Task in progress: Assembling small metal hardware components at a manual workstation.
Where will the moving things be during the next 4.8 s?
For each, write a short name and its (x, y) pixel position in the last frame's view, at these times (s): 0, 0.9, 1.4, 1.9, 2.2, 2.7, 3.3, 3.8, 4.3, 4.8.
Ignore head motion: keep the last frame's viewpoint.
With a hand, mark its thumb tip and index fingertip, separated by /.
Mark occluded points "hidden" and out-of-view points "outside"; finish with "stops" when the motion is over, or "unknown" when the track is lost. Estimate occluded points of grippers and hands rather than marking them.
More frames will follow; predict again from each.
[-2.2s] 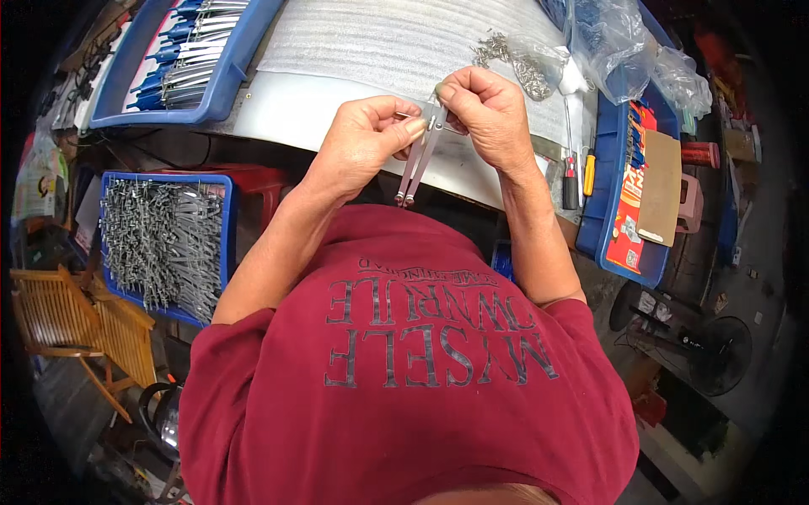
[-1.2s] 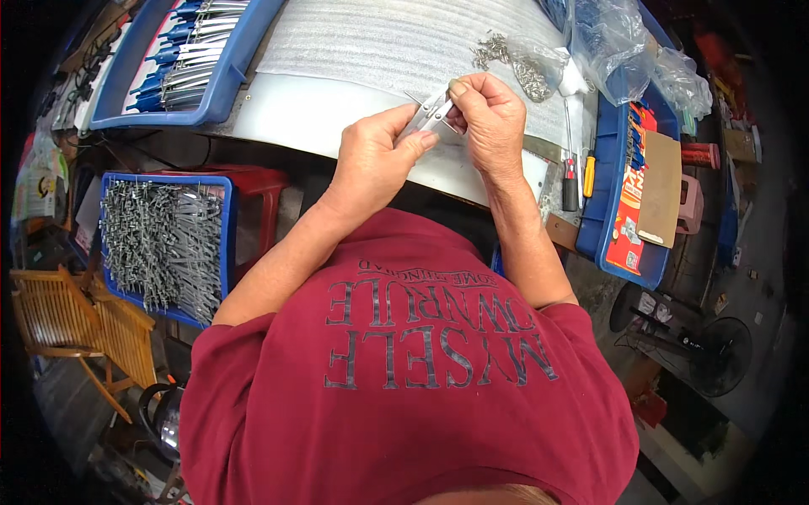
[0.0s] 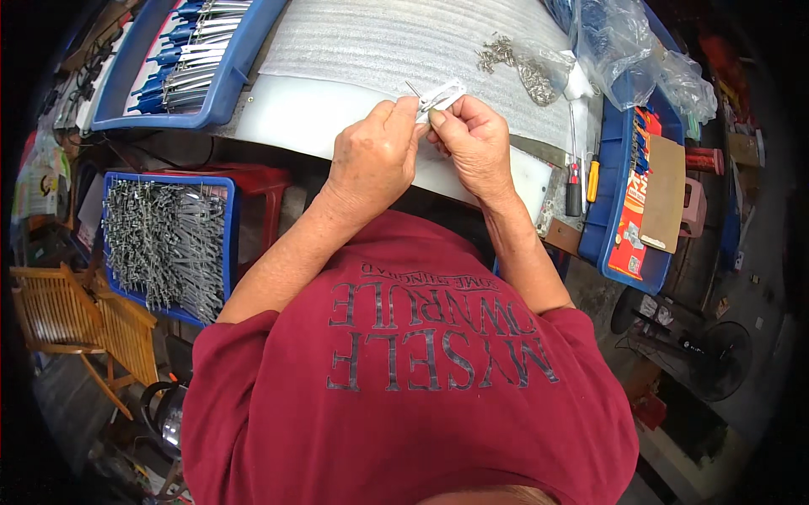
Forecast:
metal drawing compass body: (425, 106) (430, 118) (430, 125) (432, 165) (431, 178) (432, 140) (431, 131) (434, 133) (438, 137) (442, 124)
left hand: (418, 129)/(415, 108) (420, 137)/(418, 118) (421, 141)/(419, 117) (421, 173)/(438, 169) (418, 184)/(439, 199) (425, 142)/(435, 150) (426, 144)/(420, 125) (426, 148)/(422, 129) (430, 150)/(426, 134) (434, 137)/(431, 118)
right hand: (433, 113)/(433, 122) (456, 117)/(450, 123) (473, 118)/(467, 104) (472, 152)/(469, 135) (463, 165)/(471, 156) (461, 121)/(464, 126) (462, 109)/(460, 122) (490, 108)/(472, 129) (469, 124)/(465, 135) (475, 114)/(470, 130)

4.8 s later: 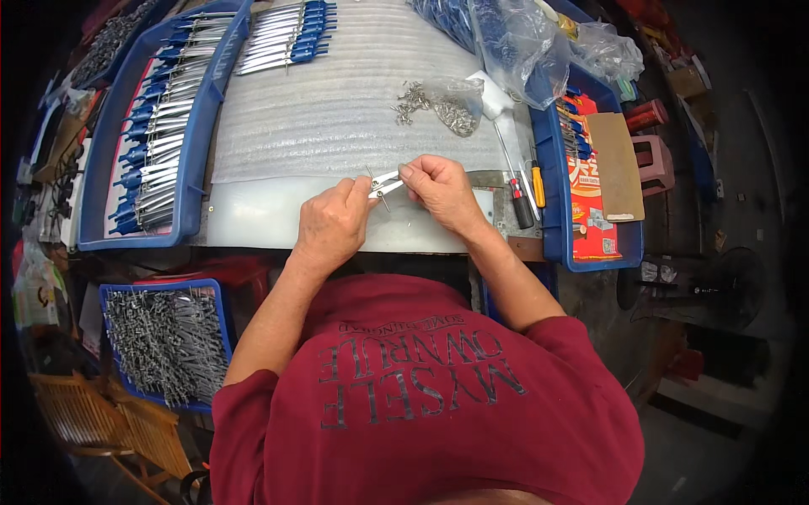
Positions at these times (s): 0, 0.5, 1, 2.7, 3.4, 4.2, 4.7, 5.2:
metal drawing compass body: (377, 188) (367, 177) (364, 181) (365, 177) (388, 194) (387, 209) (388, 211) (390, 218)
blue plastic compass cap: hidden hidden hidden (492, 108) (439, 171) (423, 193) (414, 198) (415, 211)
left hand: (373, 202)/(365, 187) (366, 189)/(358, 177) (357, 194)/(353, 179) (359, 194)/(355, 180) (382, 209)/(376, 194) (382, 224)/(378, 206) (386, 225)/(377, 209) (387, 232)/(378, 215)
right hand: (403, 169)/(404, 184) (474, 72)/(474, 68) (514, 65)/(515, 62) (504, 86)/(498, 89) (459, 146)/(448, 156) (442, 169)/(436, 181) (432, 186)/(424, 174) (414, 227)/(407, 199)

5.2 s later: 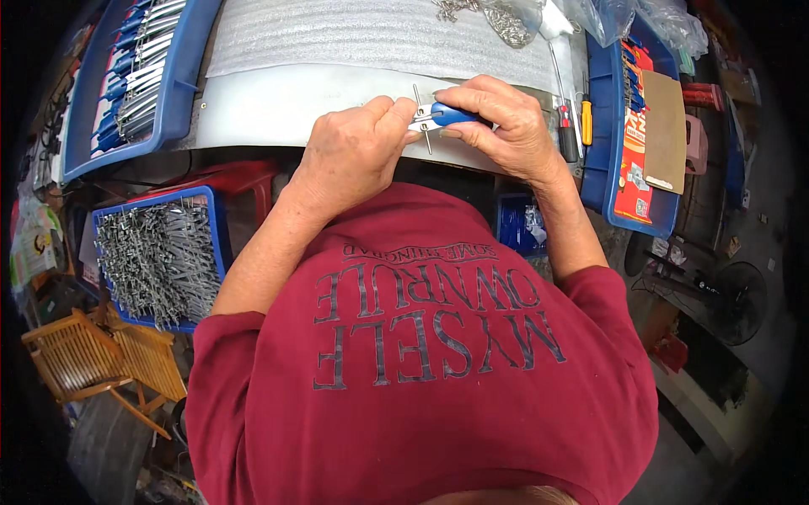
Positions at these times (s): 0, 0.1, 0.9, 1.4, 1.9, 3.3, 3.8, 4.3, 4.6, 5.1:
right hand: (448, 134)/(444, 99) (449, 134)/(442, 100) (449, 138)/(441, 102) (453, 131)/(448, 93) (455, 131)/(449, 94) (458, 125)/(454, 88) stops

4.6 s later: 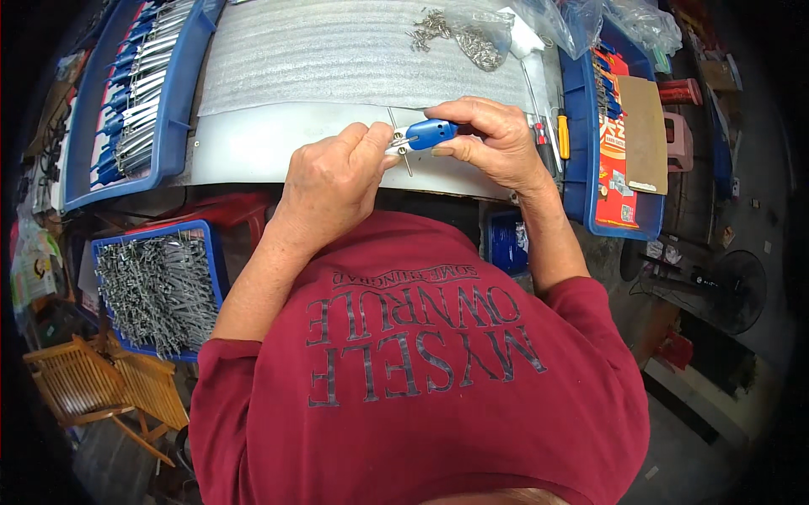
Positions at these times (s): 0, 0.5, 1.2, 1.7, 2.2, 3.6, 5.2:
metal drawing compass body: (397, 141) (396, 141) (395, 142) (393, 138) hidden (374, 118) hidden
blue plastic compass cap: (431, 134) (429, 132) (428, 132) (425, 127) (419, 121) (400, 108) hidden
right hand: (435, 152)/(431, 114) (434, 153)/(427, 115) (432, 151)/(426, 115) (428, 150)/(422, 109) (437, 143)/(429, 93) (433, 50)/(437, 47) (442, 53)/(444, 49)

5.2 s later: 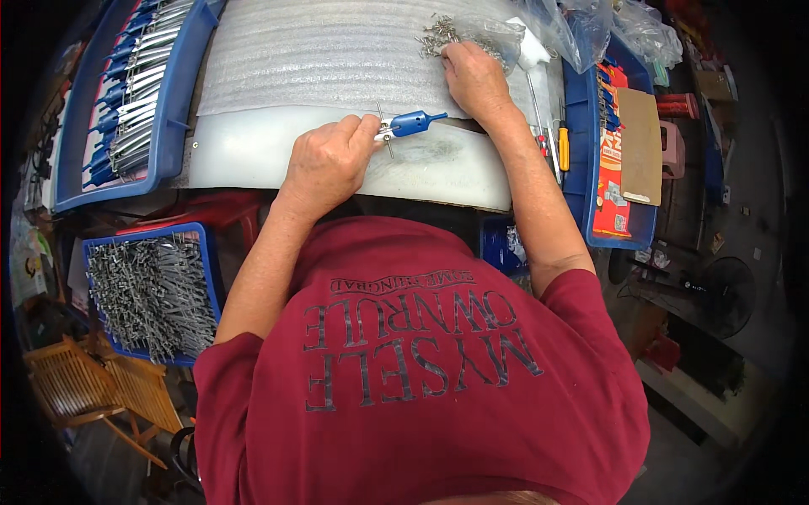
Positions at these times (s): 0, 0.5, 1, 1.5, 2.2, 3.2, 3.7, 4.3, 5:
right hand: (447, 61)/(448, 56) (447, 62)/(449, 63) (450, 72)/(454, 75) (431, 115)/(431, 112) (423, 118)/(428, 115) (440, 97)/(446, 99) (438, 56)/(444, 55) (448, 55)/(451, 59) (450, 58)/(454, 58)

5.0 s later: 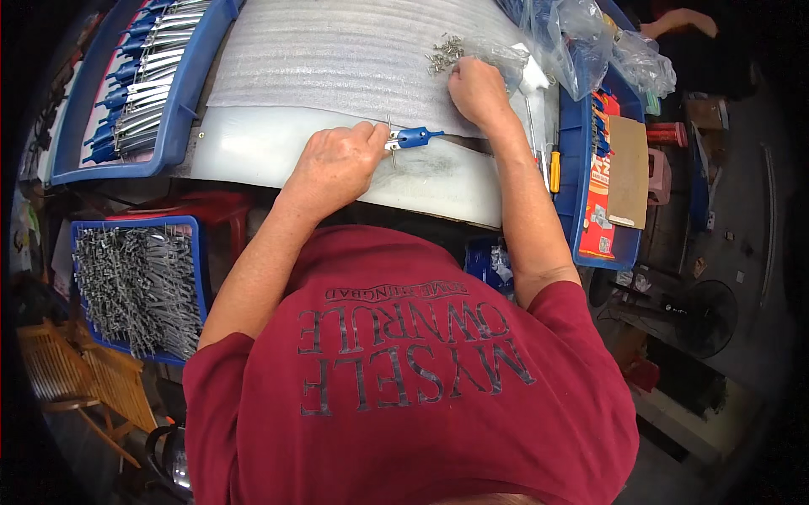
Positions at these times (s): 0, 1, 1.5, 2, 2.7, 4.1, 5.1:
metal drawing compass body: (391, 140) (391, 141) (390, 141) (390, 139) (396, 149) (407, 157) (394, 135)
blue plastic compass cap: (413, 136) (413, 138) (412, 138) (411, 136) (419, 146) (431, 152) (415, 133)
left hand: (381, 153)/(375, 142) (381, 152)/(371, 144) (378, 152)/(372, 144) (381, 154)/(374, 139) (386, 160)/(377, 148) (398, 173)/(395, 151) (381, 150)/(372, 137)
right hand: (456, 77)/(458, 77) (432, 141)/(435, 139) (429, 140)/(434, 138) (426, 137)/(435, 134) (429, 138)/(429, 138) (442, 142)/(436, 144) (436, 131)/(438, 119)

